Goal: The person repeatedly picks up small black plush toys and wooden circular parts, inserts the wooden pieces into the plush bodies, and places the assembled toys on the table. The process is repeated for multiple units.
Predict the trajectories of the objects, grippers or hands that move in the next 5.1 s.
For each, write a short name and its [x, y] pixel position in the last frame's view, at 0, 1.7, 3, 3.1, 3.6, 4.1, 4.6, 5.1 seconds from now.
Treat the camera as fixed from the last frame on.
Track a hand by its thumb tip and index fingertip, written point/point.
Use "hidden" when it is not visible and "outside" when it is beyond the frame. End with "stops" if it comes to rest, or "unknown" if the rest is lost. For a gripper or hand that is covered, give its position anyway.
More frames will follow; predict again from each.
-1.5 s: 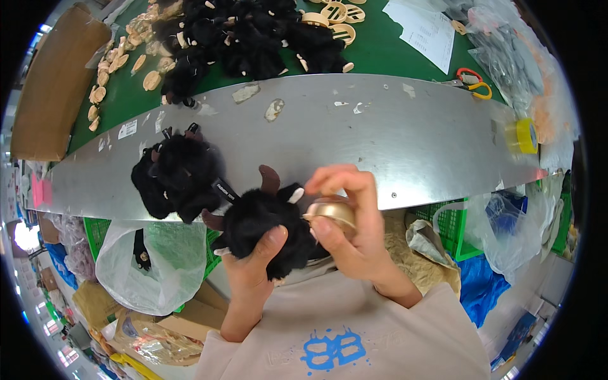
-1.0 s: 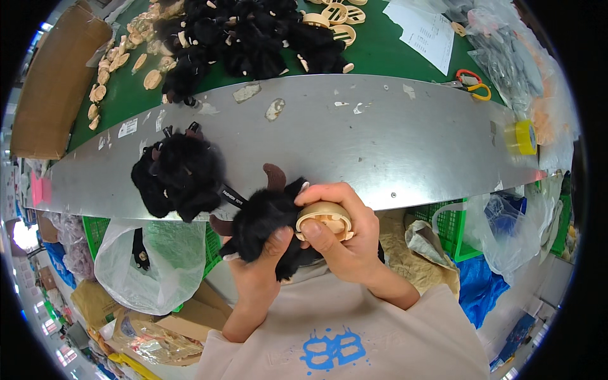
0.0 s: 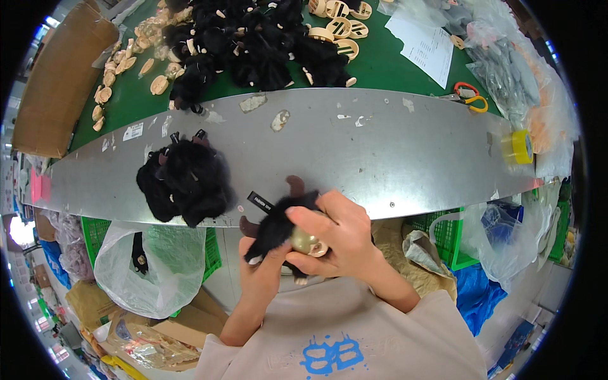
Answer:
black horned plush toy: [279, 226] [290, 230] [303, 240] [304, 241] [318, 262] [303, 272] [293, 279] [286, 274]
gold domed round part: [310, 240] [323, 230] [330, 249] [330, 252] hidden hidden hidden hidden
left hand: [281, 238]/[286, 228] [297, 231]/[289, 215] [317, 254]/[304, 226] [313, 252]/[303, 231] [301, 257]/[303, 252] [315, 270]/[293, 260] [296, 265]/[289, 267] [278, 271]/[278, 261]
right hand: [290, 250]/[292, 212] [309, 233]/[316, 202] [338, 264]/[311, 226] [334, 270]/[314, 231] [319, 288]/[320, 237] [309, 282]/[317, 268] [304, 275]/[307, 249] [302, 278]/[302, 271]

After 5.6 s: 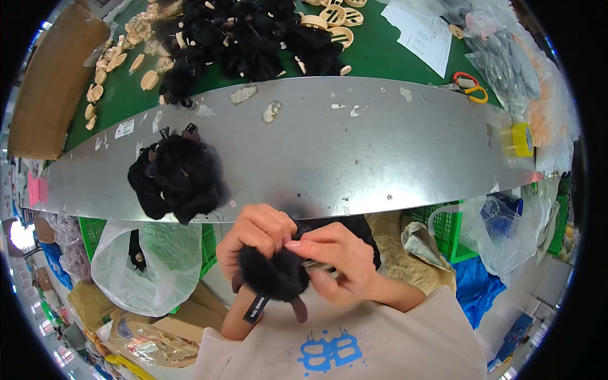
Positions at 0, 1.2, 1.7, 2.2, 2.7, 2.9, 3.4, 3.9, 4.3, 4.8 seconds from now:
black horned plush toy: [275, 274] [339, 246] [348, 219] [342, 181] [331, 239] [330, 264] [330, 249] [327, 223] [311, 209] [311, 191]
left hand: [266, 259]/[269, 256] [348, 257]/[330, 242] [367, 227]/[339, 225] [346, 203]/[325, 182] [310, 245]/[303, 232] [312, 277]/[307, 252] [327, 266]/[318, 243] [319, 230]/[319, 204] [308, 218]/[303, 202] [309, 196]/[301, 182]
right hand: [298, 277]/[295, 246] [370, 220]/[368, 237] [385, 163]/[362, 211] [385, 136]/[352, 174] [356, 226]/[341, 226] [338, 288]/[350, 264] [335, 254]/[344, 248] [338, 235]/[338, 224] [317, 218]/[322, 206] [316, 190]/[322, 182]

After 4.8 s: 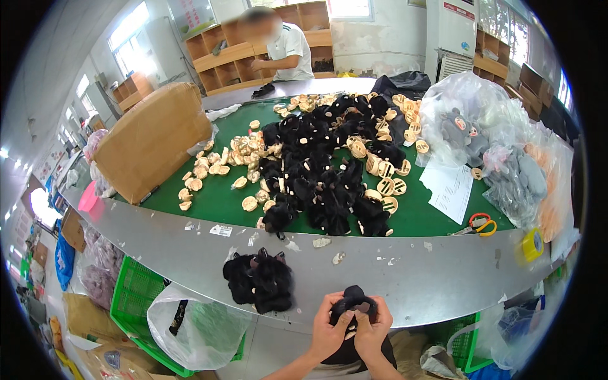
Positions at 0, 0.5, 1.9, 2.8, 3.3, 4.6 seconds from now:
black horned plush toy: [353, 308] [315, 315] [293, 320] [347, 317] [349, 315] [335, 326]
left hand: [352, 310]/[348, 302] [313, 324]/[301, 298] [293, 320]/[287, 308] [341, 327]/[338, 301] [344, 321]/[343, 304] [342, 321]/[334, 313]
right hand: [357, 306]/[361, 303] [325, 319]/[332, 310] [307, 340]/[305, 328] [355, 329]/[357, 313] [340, 327]/[349, 302] [346, 330]/[346, 311]

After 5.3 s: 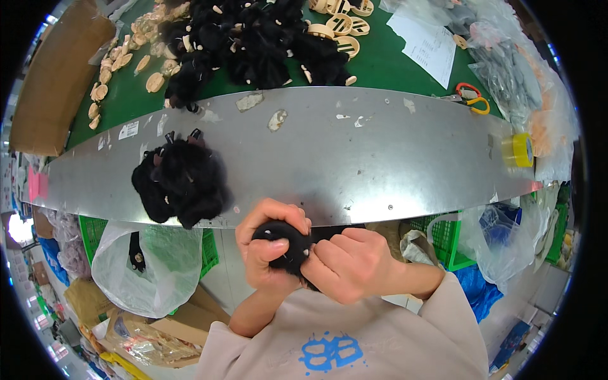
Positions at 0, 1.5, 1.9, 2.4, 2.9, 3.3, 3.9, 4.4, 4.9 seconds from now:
black horned plush toy: [285, 249] [304, 220] [280, 203] [272, 221] [264, 246] [285, 255] [279, 204] [283, 207] [285, 195]
slotted beige round cap: [347, 47] [347, 47] [347, 47] [337, 114] [281, 240] [301, 258] [291, 227] [305, 220] [290, 197]
left hand: [276, 241]/[293, 226] [300, 234]/[289, 202] [266, 224]/[258, 196] [257, 231]/[256, 213] [283, 245]/[278, 227] [319, 246]/[287, 228] [281, 213]/[263, 192] [267, 217]/[276, 209] [288, 204]/[283, 209]
right hand: [312, 258]/[319, 252] [324, 222]/[316, 204] [357, 61]/[357, 51] [346, 132]/[334, 88] [308, 256]/[265, 218] [290, 217]/[301, 223] [282, 178]/[298, 201] [280, 217]/[317, 209] [291, 202]/[284, 176]

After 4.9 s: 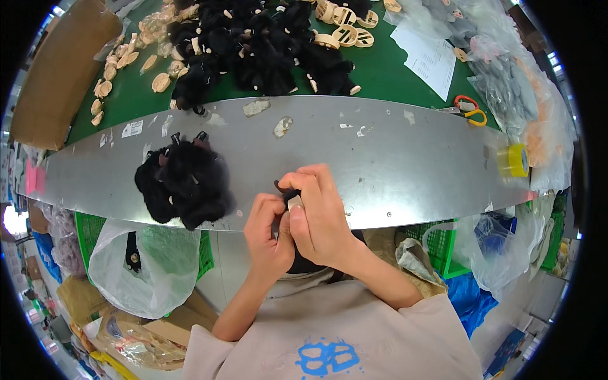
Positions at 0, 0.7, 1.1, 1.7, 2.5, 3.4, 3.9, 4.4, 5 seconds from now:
black horned plush toy: [289, 201] [313, 206] [306, 205] [314, 195] [161, 180] [156, 187] stops
gold domed round part: [161, 83] [161, 83] [161, 83] [161, 83] [161, 83] [159, 92] [351, 170] [355, 196] [357, 185]
black horned plush toy: [194, 86] [194, 86] [194, 86] [194, 86] [194, 86] [194, 86] [194, 86] [213, 97] [321, 210]
left hand: [291, 210]/[286, 215] [321, 212]/[313, 215] [317, 201]/[313, 206] [303, 204]/[297, 208] [164, 181]/[148, 162] [150, 92]/[150, 90] [248, 102]/[241, 84] [200, 78]/[184, 93] [325, 245]/[322, 200]
right hand: [295, 208]/[289, 183] [323, 198]/[310, 194] [312, 190]/[311, 181] [316, 167]/[318, 155] [324, 172]/[322, 158] [363, 177]/[356, 176] [343, 162]/[332, 153] [338, 199]/[345, 173] [340, 171]/[333, 177]

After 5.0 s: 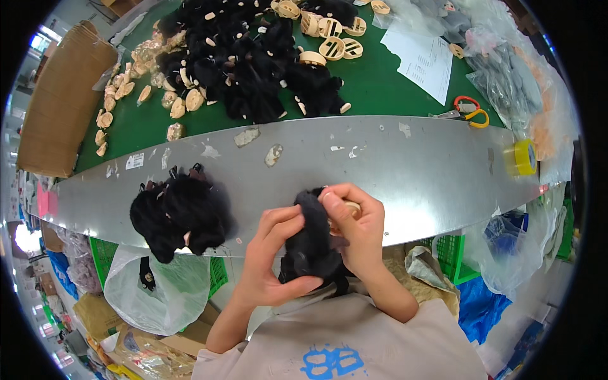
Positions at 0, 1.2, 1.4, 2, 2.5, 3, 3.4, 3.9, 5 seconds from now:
gold domed round part: [348, 211] hidden hidden hidden hidden [327, 241] [339, 248] [319, 255] [335, 248]
black horned plush toy: [312, 237] [283, 249] [281, 267] [280, 267] [280, 272] [280, 270] [274, 258] [279, 260] [305, 261]
left hand: [315, 272]/[311, 229] [295, 264]/[277, 234] [300, 284]/[276, 243] [293, 292]/[277, 228] [291, 293]/[270, 239] [305, 282]/[282, 236] [289, 261]/[271, 231] [297, 264]/[286, 246] [294, 275]/[307, 237]
right hand: [328, 200]/[322, 205] [305, 240]/[310, 236] [304, 240]/[307, 243] [300, 234]/[302, 236] [300, 237]/[305, 237] [309, 235]/[316, 227] [327, 254]/[325, 229] [305, 256]/[310, 233] [314, 260]/[317, 234]

